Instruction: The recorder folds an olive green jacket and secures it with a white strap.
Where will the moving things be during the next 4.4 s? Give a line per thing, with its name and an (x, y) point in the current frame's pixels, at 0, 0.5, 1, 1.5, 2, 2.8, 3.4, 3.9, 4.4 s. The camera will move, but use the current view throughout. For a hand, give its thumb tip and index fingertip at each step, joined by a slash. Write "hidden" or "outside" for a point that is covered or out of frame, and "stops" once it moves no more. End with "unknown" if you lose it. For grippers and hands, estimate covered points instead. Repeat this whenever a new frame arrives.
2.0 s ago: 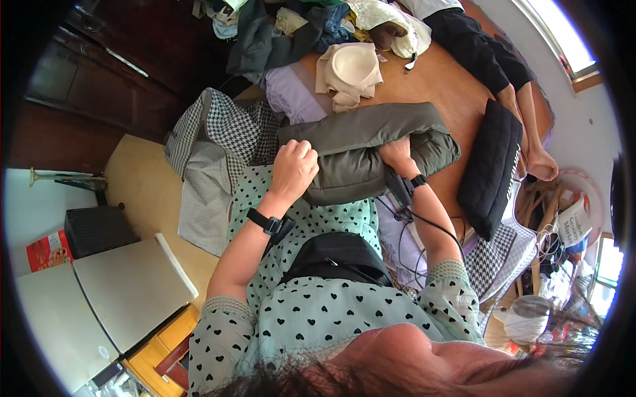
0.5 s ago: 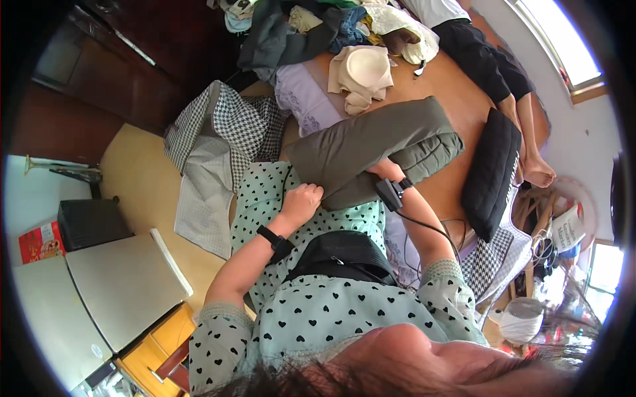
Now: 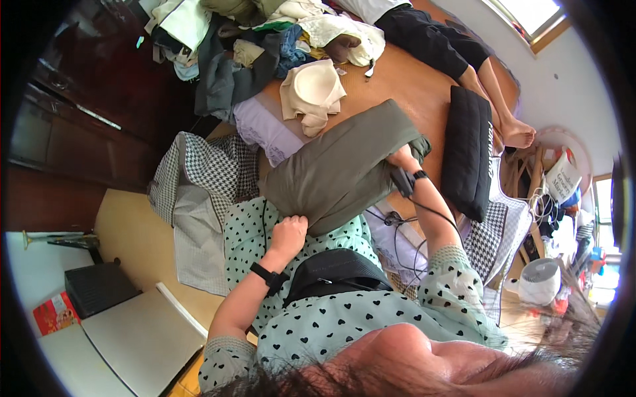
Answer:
left hand: (302, 226)/(300, 226) (320, 211)/(315, 195) (351, 160)/(353, 137) (365, 169)/(375, 150) (359, 182)/(375, 163) (363, 182)/(377, 162) (365, 183)/(378, 164) (365, 186)/(379, 168) (365, 188)/(381, 172)
right hand: (376, 149)/(375, 138) (375, 136)/(376, 124) (385, 148)/(389, 136) (370, 140)/(372, 129) (389, 168)/(385, 153) (380, 141)/(376, 128) (382, 139)/(378, 127) (424, 153)/(427, 144) (419, 149)/(416, 137)

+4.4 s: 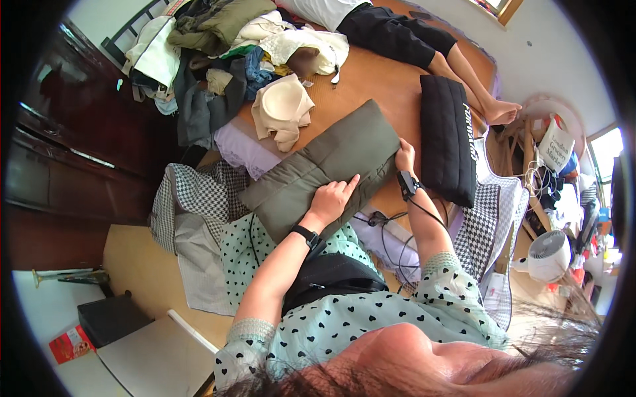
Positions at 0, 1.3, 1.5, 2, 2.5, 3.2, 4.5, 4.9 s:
dark olive padded jacket bundle: (323, 167) (324, 171) (349, 169) (350, 175) (355, 173) (351, 171) (462, 129) (459, 126)
left hand: (345, 193)/(358, 175) (274, 212)/(283, 197) (273, 193)/(286, 178) (289, 201)/(292, 190) (329, 214)/(334, 186) (293, 197)/(295, 189) (420, 193)/(419, 178) (329, 178)/(334, 173)
right hand: (398, 145)/(392, 135) (388, 136)/(395, 119) (406, 122)/(404, 119) (377, 142)/(378, 122) (381, 149)/(384, 128) (368, 182)/(366, 177) (442, 149)/(452, 128) (446, 148)/(456, 126)

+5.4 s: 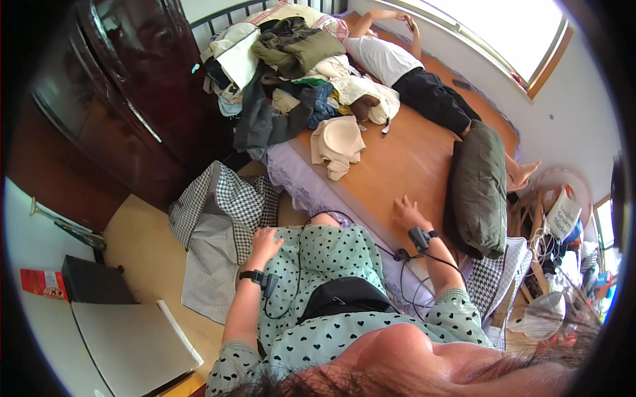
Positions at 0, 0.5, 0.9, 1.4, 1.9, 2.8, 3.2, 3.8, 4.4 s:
olive jacket with purple lining: (296, 48) (296, 48) (296, 48) (289, 49) (349, 62) (383, 196) (380, 199) (358, 206) (356, 209)
left hand: (281, 239)/(275, 229) (282, 234)/(277, 237) (276, 238)/(272, 241) (276, 239)/(273, 242) (274, 236)/(273, 238) (307, 214)/(297, 205) (326, 198)/(323, 189) (281, 236)/(273, 221) (286, 226)/(282, 217)
right hand: (393, 220)/(394, 200) (380, 189)/(382, 181) (307, 96)/(310, 82) (297, 70)/(309, 64) (427, 62)/(416, 54) (432, 244)/(436, 213) (430, 228)/(432, 211) (429, 214)/(447, 199) (376, 223)/(375, 208)

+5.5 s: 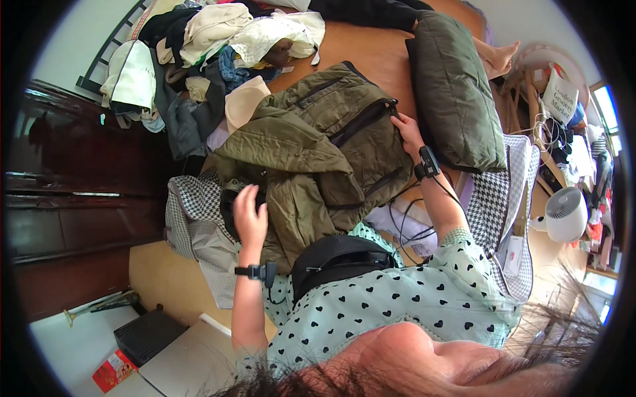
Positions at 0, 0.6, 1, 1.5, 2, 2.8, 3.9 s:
olive jacket with purple lining: (318, 159) (314, 158) (307, 160) (312, 155) (313, 156) (296, 157) (297, 155)
left hand: (263, 205)/(254, 186) (294, 113)/(281, 108) (268, 170)/(251, 165) (265, 208)/(262, 196) (239, 226)/(248, 215) (345, 144)/(332, 120) (355, 119)/(370, 107)
right hand: (391, 116)/(386, 116) (387, 127)/(385, 124) (387, 126)/(384, 125) (388, 126)/(387, 116) (387, 121)/(381, 111) (359, 123)/(360, 116) (367, 128)/(370, 127)

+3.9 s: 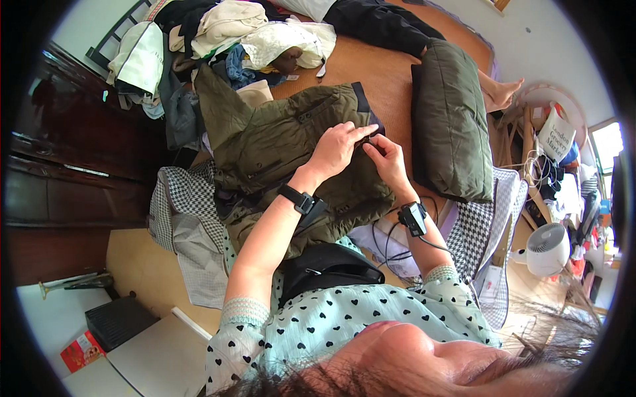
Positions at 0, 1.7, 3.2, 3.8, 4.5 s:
left hand: (354, 137)/(371, 128) (367, 141)/(358, 148) (372, 139)/(363, 140) (357, 136)/(347, 146) (377, 147)/(367, 155)
right hand: (364, 146)/(367, 146) (376, 142)/(375, 141) (385, 136)/(384, 143) (383, 138)/(380, 143) (378, 141)/(382, 145)

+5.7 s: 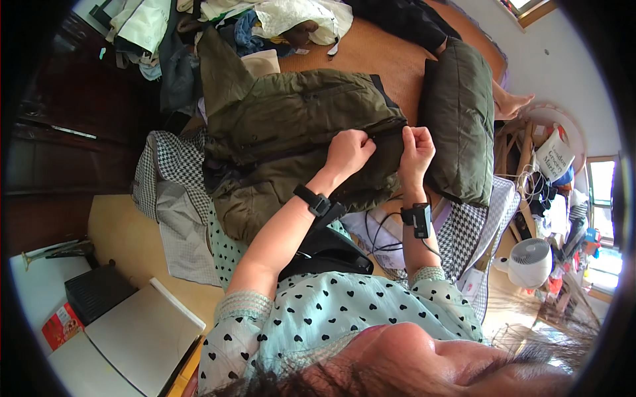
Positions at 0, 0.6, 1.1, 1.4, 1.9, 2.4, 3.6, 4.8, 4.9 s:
left hand: (374, 139)/(363, 147) (371, 138)/(362, 141) (370, 144)/(362, 146) (369, 142)/(358, 134) (384, 139)/(381, 136) (383, 136)/(382, 132) (379, 157)/(390, 133) (366, 134)/(362, 141) (364, 133)/(362, 141)
right hand: (402, 127)/(403, 134) (410, 128)/(404, 129) (408, 131)/(402, 131) (398, 140)/(397, 140) (395, 138)/(397, 143) (396, 136)/(393, 142) (396, 131)/(396, 134) (400, 126)/(403, 129) (401, 126)/(404, 129)

